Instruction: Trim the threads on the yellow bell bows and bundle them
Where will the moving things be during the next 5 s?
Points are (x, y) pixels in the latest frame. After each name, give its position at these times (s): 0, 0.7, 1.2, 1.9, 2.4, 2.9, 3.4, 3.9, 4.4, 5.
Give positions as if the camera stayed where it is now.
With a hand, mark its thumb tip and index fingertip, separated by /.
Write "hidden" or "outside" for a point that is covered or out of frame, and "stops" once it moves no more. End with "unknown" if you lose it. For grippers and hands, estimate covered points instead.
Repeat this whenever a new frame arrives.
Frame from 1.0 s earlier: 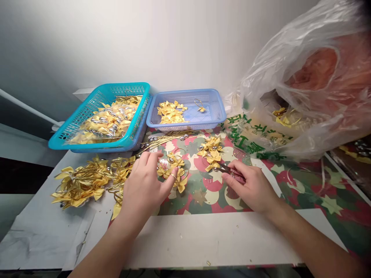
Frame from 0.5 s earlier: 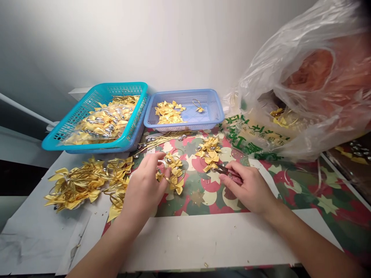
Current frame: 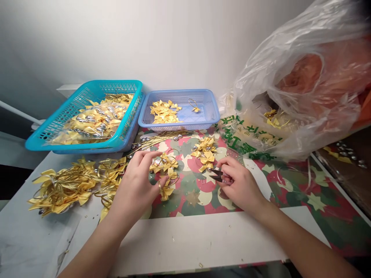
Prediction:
dark red thread snips: (220, 177) (223, 173) (224, 167) (244, 189) (239, 182) (207, 180) (208, 182) (208, 180) (218, 170) (215, 177)
yellow bell bow: (206, 163) (206, 163) (209, 168) (208, 182) (203, 188) (195, 180) (196, 181) (198, 181) (198, 180) (192, 188)
yellow bell bow: (166, 190) (151, 192) stops
left hand: (164, 173)/(162, 155) (146, 162)/(149, 161) (200, 212)/(207, 215) (199, 188)/(202, 188) (207, 192)/(200, 187) (199, 185)/(192, 186) (199, 184)/(194, 188) (195, 182)/(194, 189) (196, 183)/(192, 183) (191, 187)/(186, 193)
right hand: (226, 178)/(233, 183) (223, 172)/(230, 179) (217, 166)/(229, 173) (220, 176)/(240, 189) (216, 190)/(233, 188) (208, 182)/(215, 187) (207, 182)/(218, 193) (208, 181)/(221, 192) (219, 171)/(226, 182) (212, 178)/(209, 179)

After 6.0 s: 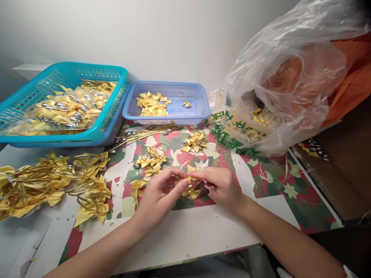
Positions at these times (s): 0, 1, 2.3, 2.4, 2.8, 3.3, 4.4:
dark red thread snips: (208, 184) (195, 179) (196, 177) (196, 177) (196, 177) (194, 178) (225, 154)
yellow bell bow: (191, 176) (184, 171) (182, 170) (182, 170) (183, 171) (183, 171) (188, 174)
left hand: (188, 179)/(189, 180) (184, 175)/(181, 167) (182, 175)/(177, 168) (182, 175)/(177, 168) (183, 176)/(179, 169) (182, 176)/(177, 170) (187, 184)/(188, 178)
right hand: (205, 178)/(187, 177) (197, 182)/(195, 173) (197, 182)/(195, 172) (197, 181)/(195, 171) (196, 180)/(194, 172) (196, 181)/(194, 173) (212, 154)/(219, 161)

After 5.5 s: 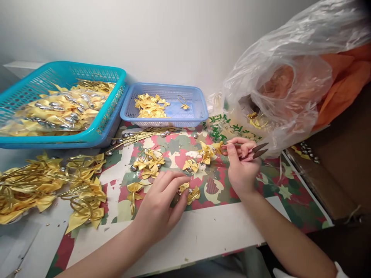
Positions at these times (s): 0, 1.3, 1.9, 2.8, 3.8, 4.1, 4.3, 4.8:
dark red thread snips: (254, 152) (227, 157) (217, 163) (194, 183) (211, 185) (200, 208) (198, 207) (208, 187)
yellow bell bow: (219, 149) (188, 172) (180, 174) (185, 176) (189, 184) (187, 181) stops
left hand: (184, 190)/(192, 183) (187, 187)/(184, 170) (183, 177)/(182, 189) (186, 179)/(183, 195) (188, 185)/(185, 199) (187, 182)/(186, 196) stops
right hand: (230, 143)/(242, 157) (199, 166)/(218, 170) (211, 166)/(213, 172) (196, 185)/(195, 185) (194, 187)/(197, 181) (195, 192)/(189, 203) (195, 196)/(186, 204) (205, 196)/(195, 182)

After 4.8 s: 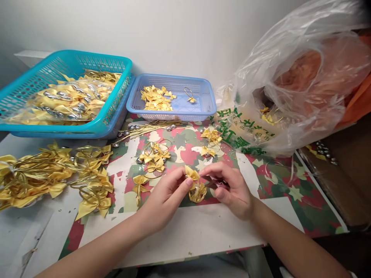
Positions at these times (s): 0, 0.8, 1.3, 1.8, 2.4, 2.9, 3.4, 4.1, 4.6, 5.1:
dark red thread snips: (216, 184) (209, 185) (203, 189) (201, 180) (203, 184) (200, 187) (231, 151) (224, 148) (220, 146) (231, 160)
yellow bell bow: (192, 176) (190, 176) (186, 178) (185, 174) (189, 183) (190, 184) (186, 183) (187, 183) (187, 183) hidden
yellow bell bow: (208, 152) (208, 152) (208, 152) (208, 152) (208, 152) (208, 152) (208, 152) (204, 151) (202, 153) (195, 175)
left hand: (194, 178)/(191, 191) (199, 182)/(200, 187) (199, 185)/(197, 184) (196, 179)/(198, 189) (194, 187)/(195, 163) (195, 191)/(198, 170) (184, 184)/(187, 190) (185, 187)/(194, 181) (187, 191)/(195, 188) (185, 185)/(189, 178)
right hand: (213, 193)/(202, 178) (194, 188)/(197, 191) (197, 188)/(191, 190) (202, 185)/(200, 182) (203, 187)/(201, 189) (201, 187)/(203, 195) (222, 151)/(230, 159) (213, 152)/(220, 154) (206, 152)/(217, 154) (202, 167)/(226, 167)

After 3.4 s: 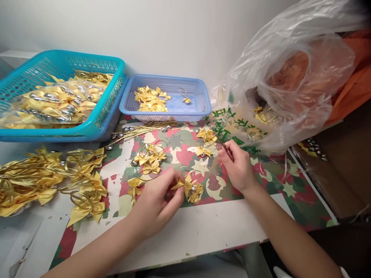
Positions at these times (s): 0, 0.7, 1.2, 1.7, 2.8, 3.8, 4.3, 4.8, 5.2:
dark red thread snips: (226, 151) (220, 147) (216, 146) (225, 160) (199, 176) (207, 178) (206, 187) (217, 146) (212, 151)
yellow bell bow: (203, 151) (200, 151) (198, 154) (190, 176) (187, 177) (186, 176) (187, 180) stops
left hand: (180, 185)/(182, 190) (181, 188)/(189, 181) (183, 192)/(191, 189) (180, 186)/(185, 179) (184, 182)/(183, 176) (184, 180)/(184, 179) (191, 188)/(187, 174) (179, 181)/(181, 189) (178, 184)/(182, 190)
right hand: (218, 150)/(225, 158) (209, 152)/(216, 154) (202, 152)/(213, 154) (197, 167)/(221, 166) (197, 182)/(206, 185) (205, 183)/(212, 185) (209, 193)/(208, 193) (213, 151)/(210, 141) (206, 152)/(214, 156)

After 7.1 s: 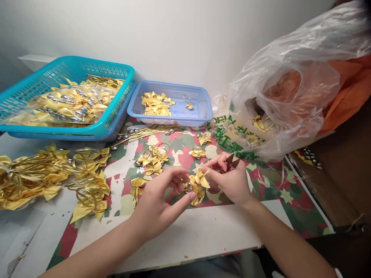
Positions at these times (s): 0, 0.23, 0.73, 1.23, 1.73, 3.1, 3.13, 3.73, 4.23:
dark red thread snips: (230, 164) (230, 175) (210, 177) (206, 184) (207, 178) (231, 161) stops
yellow bell bow: (197, 198) (197, 198) (197, 198) (197, 198) (197, 198) (200, 201) (200, 202) (248, 267) (248, 267)
yellow bell bow: (199, 181) (197, 185) (189, 181) (190, 181) (189, 181) (183, 210) (180, 212) (170, 229) (157, 233)
left hand: (190, 190)/(190, 178) (193, 185)/(193, 178) (189, 181)/(179, 173) (191, 183)/(179, 180) (188, 179)/(182, 181) (188, 197)/(179, 210) (187, 194)/(177, 208) (179, 194)/(177, 194) (152, 218)/(159, 203)
right hand: (205, 168)/(227, 173) (199, 175)/(224, 183) (207, 182)/(212, 186) (198, 186)/(203, 189) (201, 183)/(213, 188) (200, 198)/(200, 191) (198, 197)/(200, 193) (208, 164)/(207, 170) (199, 174)/(201, 176)

